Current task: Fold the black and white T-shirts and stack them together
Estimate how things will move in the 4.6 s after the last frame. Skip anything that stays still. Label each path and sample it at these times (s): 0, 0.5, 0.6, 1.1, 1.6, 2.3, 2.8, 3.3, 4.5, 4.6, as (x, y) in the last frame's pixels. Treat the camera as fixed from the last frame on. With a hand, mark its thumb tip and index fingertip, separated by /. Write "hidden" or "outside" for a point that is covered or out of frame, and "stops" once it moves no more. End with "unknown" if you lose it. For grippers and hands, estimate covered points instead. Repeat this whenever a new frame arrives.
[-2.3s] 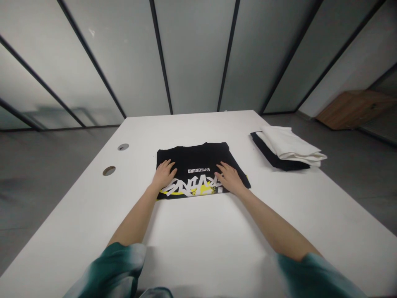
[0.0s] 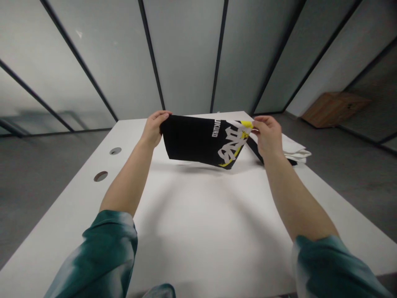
black graphic T-shirt: (205, 141) (198, 130) (198, 144) (199, 162) (190, 164) (188, 163) (187, 161) (186, 161) (181, 162) (181, 162)
left hand: (168, 115)/(168, 115) (163, 127)/(163, 124) (160, 148)/(158, 145) (182, 183)/(180, 171) (182, 170)/(176, 164) (179, 159)/(181, 161) (207, 180)/(199, 165) (171, 179)/(181, 169) (172, 175)/(172, 172) (171, 174)/(171, 174)
right hand: (251, 123)/(254, 122) (238, 129)/(239, 126) (240, 145)/(241, 142) (224, 166)/(225, 161) (214, 178)/(211, 177) (213, 167)/(210, 167) (213, 167)/(210, 163) (198, 183)/(196, 183) (197, 164)/(193, 162) (196, 170)/(192, 164)

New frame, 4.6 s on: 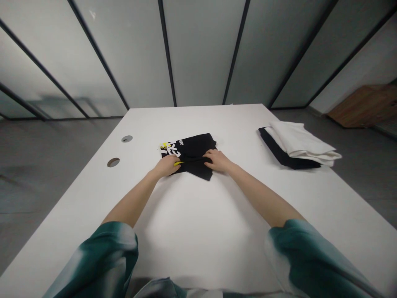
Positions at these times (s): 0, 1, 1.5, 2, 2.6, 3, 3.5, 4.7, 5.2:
black graphic T-shirt: (191, 155) (193, 152) (192, 153) (196, 151) (197, 150) (196, 152) (197, 152) (205, 165) (204, 165)
left hand: (180, 166)/(180, 165) (174, 141)/(173, 146) (176, 142)/(174, 146) (175, 145)/(178, 149) (176, 143)/(178, 139) (177, 162)/(184, 156) (175, 172)/(175, 170) (188, 157)/(187, 157) (194, 153)/(192, 152)
right hand: (205, 163)/(202, 158) (206, 140)/(203, 139) (204, 148)/(204, 146) (210, 136)/(204, 135) (206, 139)/(203, 136) (215, 150)/(208, 147) (222, 162)/(214, 156) (233, 158)/(234, 163) (217, 161)/(216, 160)

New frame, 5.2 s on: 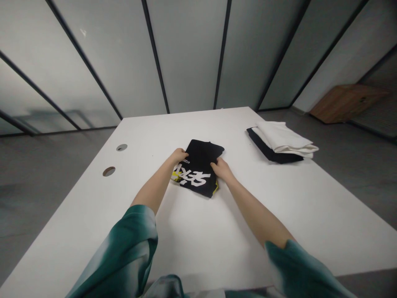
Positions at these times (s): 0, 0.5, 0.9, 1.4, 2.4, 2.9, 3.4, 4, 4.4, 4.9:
black graphic T-shirt: (199, 167) (205, 152) (205, 150) (203, 166) (203, 168) (240, 163) (305, 121) (284, 133) (283, 133) (285, 136)
left hand: (189, 156)/(186, 155) (189, 136)/(189, 134) (186, 158)/(187, 157) (192, 170)/(191, 163) (175, 160)/(173, 158) (175, 160)/(174, 159) stops
right hand: (211, 162)/(210, 161) (222, 140)/(227, 138) (226, 158)/(227, 154) (214, 164)/(213, 160) (216, 167)/(217, 162) (250, 158)/(247, 153) (320, 107)/(332, 91) (283, 147)/(279, 140) (286, 145)/(291, 133) (231, 159)/(228, 151)

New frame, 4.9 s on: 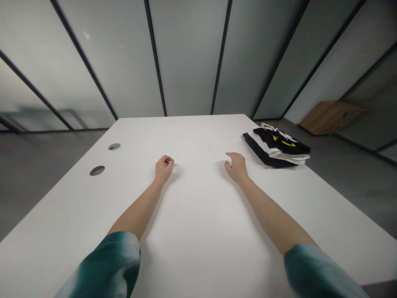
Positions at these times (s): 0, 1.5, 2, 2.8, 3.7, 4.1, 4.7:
left hand: (172, 160)/(172, 162) (188, 172)/(177, 160) unknown

